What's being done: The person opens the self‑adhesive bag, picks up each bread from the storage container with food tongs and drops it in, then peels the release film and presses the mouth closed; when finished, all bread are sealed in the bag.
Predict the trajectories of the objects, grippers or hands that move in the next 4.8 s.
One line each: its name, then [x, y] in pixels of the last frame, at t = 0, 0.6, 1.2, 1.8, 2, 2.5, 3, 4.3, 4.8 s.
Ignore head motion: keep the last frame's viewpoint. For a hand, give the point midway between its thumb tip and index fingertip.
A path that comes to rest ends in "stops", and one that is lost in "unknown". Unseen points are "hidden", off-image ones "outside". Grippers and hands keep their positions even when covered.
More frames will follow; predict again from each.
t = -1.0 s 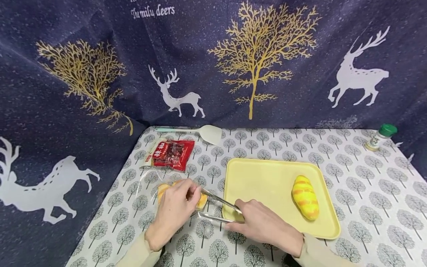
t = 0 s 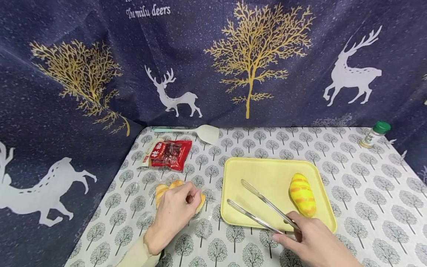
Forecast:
metal food tongs: [270, 216] [310, 216] [326, 221] [327, 224] [327, 224] [327, 223] [326, 223] [269, 229] [246, 228]
yellow striped oval bread: [302, 195] [302, 195] [302, 195] [302, 195] [302, 195] [304, 194] [304, 193] [234, 211] [213, 218]
right hand: [278, 234] [317, 233] [337, 241] [336, 245] [337, 245] [335, 245] [336, 244] [284, 250] [264, 244]

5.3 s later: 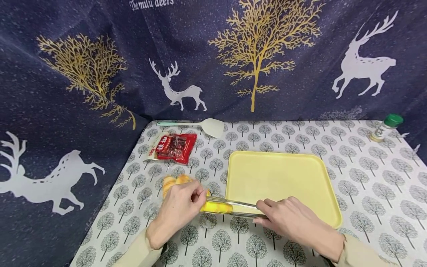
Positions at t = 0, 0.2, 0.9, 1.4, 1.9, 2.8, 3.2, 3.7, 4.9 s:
metal food tongs: [240, 209] [239, 207] [231, 202] [227, 203] [238, 202] [237, 206] [247, 205] [242, 206] [224, 204]
yellow striped oval bread: [209, 206] [208, 204] [208, 198] [204, 201] [205, 195] [207, 198] [206, 193] [206, 196] [170, 191]
left hand: [201, 197] [202, 198] [207, 198] [205, 193] [200, 190] [202, 194] [199, 194] [201, 195] [210, 196]
right hand: [258, 219] [256, 217] [246, 211] [242, 211] [252, 213] [252, 222] [262, 220] [262, 221] [236, 217]

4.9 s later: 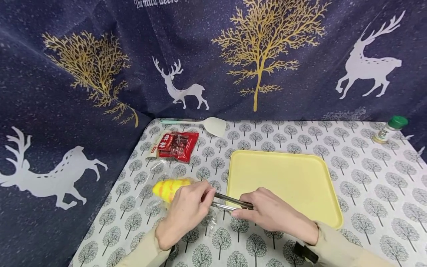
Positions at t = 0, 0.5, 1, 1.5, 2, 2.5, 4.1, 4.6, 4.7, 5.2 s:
metal food tongs: [225, 202] [218, 197] [217, 196] [236, 202] [278, 203] [324, 193] hidden hidden hidden [381, 196]
left hand: [211, 195] [209, 193] [211, 189] [208, 184] stops
right hand: [237, 216] [227, 209] [223, 205] [246, 214] [287, 222] [332, 206] unknown

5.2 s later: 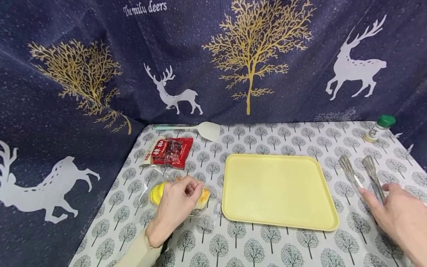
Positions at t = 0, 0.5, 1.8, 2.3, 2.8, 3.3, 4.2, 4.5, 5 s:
yellow striped oval bread: [158, 194] [158, 194] [158, 194] [158, 194] [158, 194] [158, 194] [158, 194] [158, 194] [157, 217]
clear self-adhesive plastic bag: [164, 192] [164, 193] [165, 193] [166, 193] [166, 193] [183, 200] [184, 198] [183, 200] [176, 197]
rectangular ridged bread loaf: [203, 197] [203, 197] [203, 197] [203, 197] [203, 197] [203, 197] [203, 197] [203, 197] [186, 197]
left hand: [200, 191] [200, 190] [201, 189] [202, 191] [204, 190] [207, 172] [211, 183] [210, 187] [195, 175]
right hand: [376, 187] [304, 193] [198, 219] [197, 221] [196, 220] [195, 224] [194, 228] [193, 230] [202, 225]

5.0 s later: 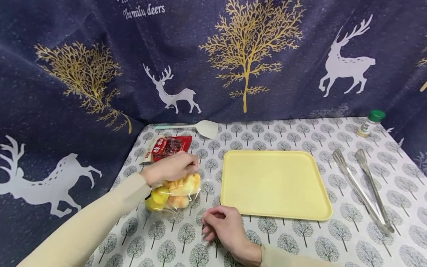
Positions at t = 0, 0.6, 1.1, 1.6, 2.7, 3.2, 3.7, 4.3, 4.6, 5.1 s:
yellow striped oval bread: [158, 199] [159, 209] [161, 202] [155, 193] [153, 187] [158, 184] [169, 186] [155, 184] [154, 186] [160, 189]
clear self-adhesive plastic bag: [176, 191] [176, 189] [179, 183] [179, 179] [180, 177] [184, 174] [194, 178] [193, 178] [185, 176] [184, 174]
golden croissant: [177, 201] [185, 192] [189, 180] [190, 177] hidden hidden hidden hidden hidden hidden
rectangular ridged bread loaf: [184, 184] [165, 180] [155, 177] [147, 174] [151, 173] [159, 169] [174, 173] [161, 172] [155, 173] [158, 173]
left hand: [194, 171] [167, 156] [150, 162] [146, 165] [143, 164] [153, 159] [169, 155] [172, 176] [156, 169] [155, 162]
right hand: [201, 218] [216, 188] [217, 167] [218, 151] [215, 150] [215, 149] [216, 148] [219, 146] [219, 147] [214, 153]

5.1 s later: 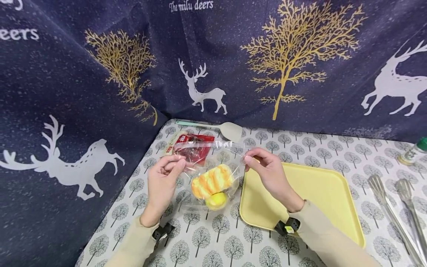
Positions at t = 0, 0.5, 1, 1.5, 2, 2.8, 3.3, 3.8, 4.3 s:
yellow striped oval bread: [216, 201] [216, 201] [218, 201] [222, 200] [223, 205] [220, 213] [218, 217] stops
clear self-adhesive plastic bag: [212, 177] [212, 179] [213, 179] [216, 178] [213, 190] [219, 196] [222, 199] stops
rectangular ridged bread loaf: [212, 182] [211, 183] [214, 182] [218, 182] [216, 192] [222, 197] [224, 202] stops
left hand: [183, 161] [179, 158] [181, 157] [191, 158] [201, 162] [207, 165] stops
right hand: [245, 160] [246, 159] [248, 156] [235, 159] [199, 161] [208, 160] [213, 160] [218, 158] [211, 164]

